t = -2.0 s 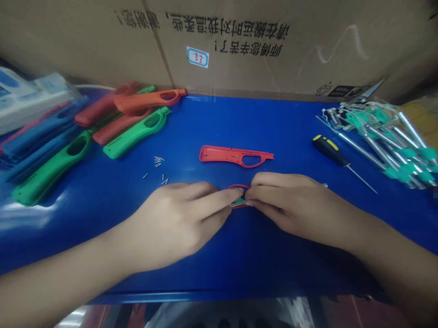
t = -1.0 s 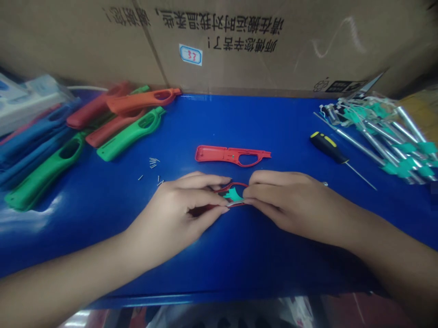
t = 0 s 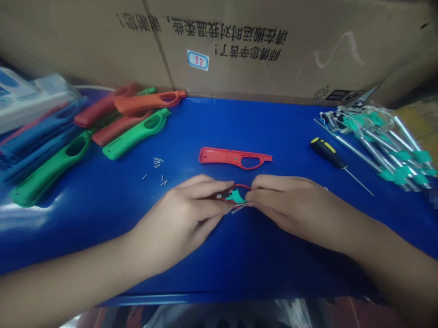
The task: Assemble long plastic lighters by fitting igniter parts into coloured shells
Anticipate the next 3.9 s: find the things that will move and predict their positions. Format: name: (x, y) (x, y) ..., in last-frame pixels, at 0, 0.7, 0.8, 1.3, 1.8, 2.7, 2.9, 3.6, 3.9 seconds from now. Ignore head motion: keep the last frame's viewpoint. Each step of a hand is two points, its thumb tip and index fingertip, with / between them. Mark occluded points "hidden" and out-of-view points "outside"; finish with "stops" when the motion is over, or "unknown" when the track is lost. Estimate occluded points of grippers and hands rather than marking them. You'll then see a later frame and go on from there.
red lighter shell half with green trigger and metal tube: (236, 197) (238, 197) (238, 196) (239, 194) (242, 191) stops
left hand: (227, 210)/(242, 209) (229, 212)/(239, 212) (227, 211)/(239, 210) (224, 212)/(237, 203) (211, 211)/(237, 205) (211, 208)/(236, 198) (206, 207)/(236, 198) (208, 208)/(236, 203) (207, 208)/(236, 203)
right hand: (256, 203)/(251, 210) (258, 202)/(255, 214) (256, 201)/(252, 211) (261, 201)/(259, 209) (300, 140)/(294, 144) (353, 126)/(354, 122) (351, 128)/(354, 128) (352, 124)/(355, 122) (332, 130)/(339, 133)

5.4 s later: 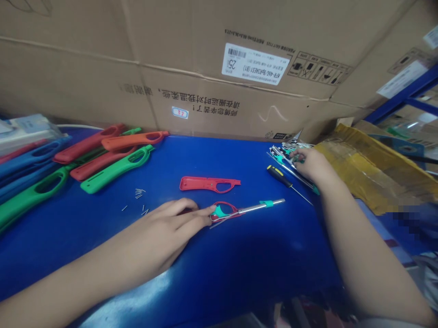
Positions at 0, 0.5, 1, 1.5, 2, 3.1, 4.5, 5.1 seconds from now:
clear lighter gas tank with valve: hidden (292, 138) (208, 211) (204, 229) (197, 213) (194, 218) stops
left hand: (190, 231)/(216, 222) (190, 228)/(215, 221) (209, 224)/(213, 207) (208, 231)/(214, 234) (206, 214)/(206, 211) (206, 221)/(208, 217) stops
right hand: (287, 158)/(290, 153) (289, 140)/(287, 137) (202, 223)/(201, 208) (213, 230)/(205, 217) (222, 222)/(217, 225) (217, 210)/(217, 214) stops

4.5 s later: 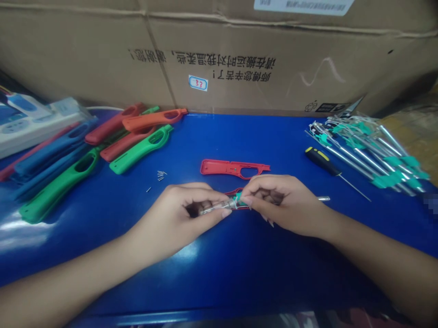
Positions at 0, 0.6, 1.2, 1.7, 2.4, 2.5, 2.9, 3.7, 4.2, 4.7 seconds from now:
left hand: (230, 210)/(233, 207) (230, 209)/(233, 209) (230, 210)/(236, 209) (232, 209)/(237, 207) (234, 208)/(240, 202) (235, 208)/(241, 201) (233, 209)/(239, 201) (219, 210)/(224, 205) (216, 210)/(222, 206) (215, 209)/(222, 208)
right hand: (242, 201)/(242, 205) (240, 201)/(242, 206) (241, 201)/(241, 207) (240, 201)/(241, 206) (241, 199)/(242, 206) (241, 199)/(242, 206) (238, 198)/(241, 209) (246, 189)/(243, 201) (246, 212)/(231, 201) (241, 222)/(223, 202)

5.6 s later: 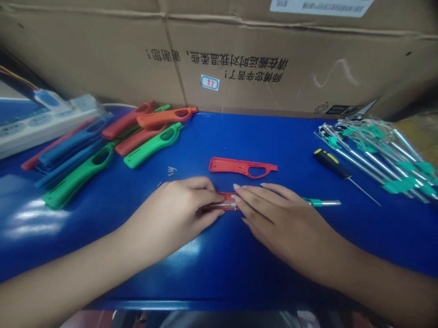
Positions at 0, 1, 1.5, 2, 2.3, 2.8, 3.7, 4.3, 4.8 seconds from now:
clear lighter gas tank with valve: (220, 205) (224, 207) (223, 206) (224, 206) (225, 205) (222, 200) (225, 205) (231, 210) (232, 210)
left hand: (222, 209)/(229, 206) (226, 212)/(231, 210) (226, 210)/(227, 209) (227, 211)/(231, 210) (229, 212)/(230, 209) (225, 205)/(229, 200) (228, 209)/(227, 207) (235, 215)/(237, 211) (234, 214)/(235, 213)
right hand: (247, 217)/(234, 200) (252, 211)/(244, 208) (250, 214)/(236, 196) (253, 215)/(236, 200) (255, 211)/(238, 200) (251, 209)/(236, 197) (249, 208)/(237, 202) (257, 206)/(249, 201) (256, 207)/(250, 207)

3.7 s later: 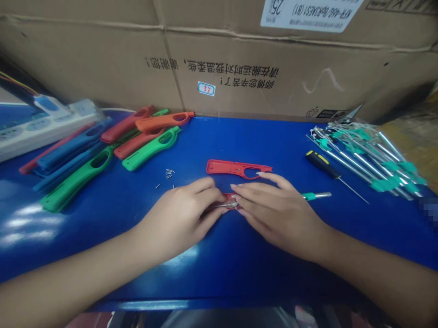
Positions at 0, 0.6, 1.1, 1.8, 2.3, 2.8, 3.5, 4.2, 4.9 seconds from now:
red lighter shell half with green trigger and metal tube: (247, 200) (250, 204) (252, 204) (254, 203) (254, 203) (246, 192) (243, 190) stops
clear lighter gas tank with valve: (222, 205) (228, 210) (229, 210) (230, 208) (230, 208) (222, 195) hidden hidden hidden
left hand: (225, 209)/(224, 207) (231, 214)/(233, 211) (231, 213)/(231, 213) (232, 212)/(233, 211) (231, 214)/(236, 209) (218, 200)/(224, 189) (216, 203)/(242, 196) (214, 202)/(243, 197) (214, 204)/(245, 199)
right hand: (245, 208)/(234, 202) (252, 206)/(245, 201) (252, 207)/(246, 207) (254, 213)/(241, 202) (248, 199)/(244, 198) (258, 192)/(258, 193) (272, 192)/(269, 194) (267, 191)/(266, 199) (262, 197)/(260, 202)

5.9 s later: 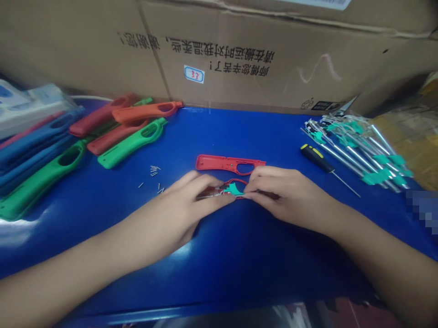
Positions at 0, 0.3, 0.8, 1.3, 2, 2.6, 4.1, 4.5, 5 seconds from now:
left hand: (204, 202)/(241, 198) (204, 204)/(239, 200) (205, 203)/(239, 199) (205, 203)/(236, 197) (206, 202)/(236, 197) (205, 203)/(236, 199) (208, 203)/(236, 199) (211, 206)/(233, 199) (212, 206)/(233, 199)

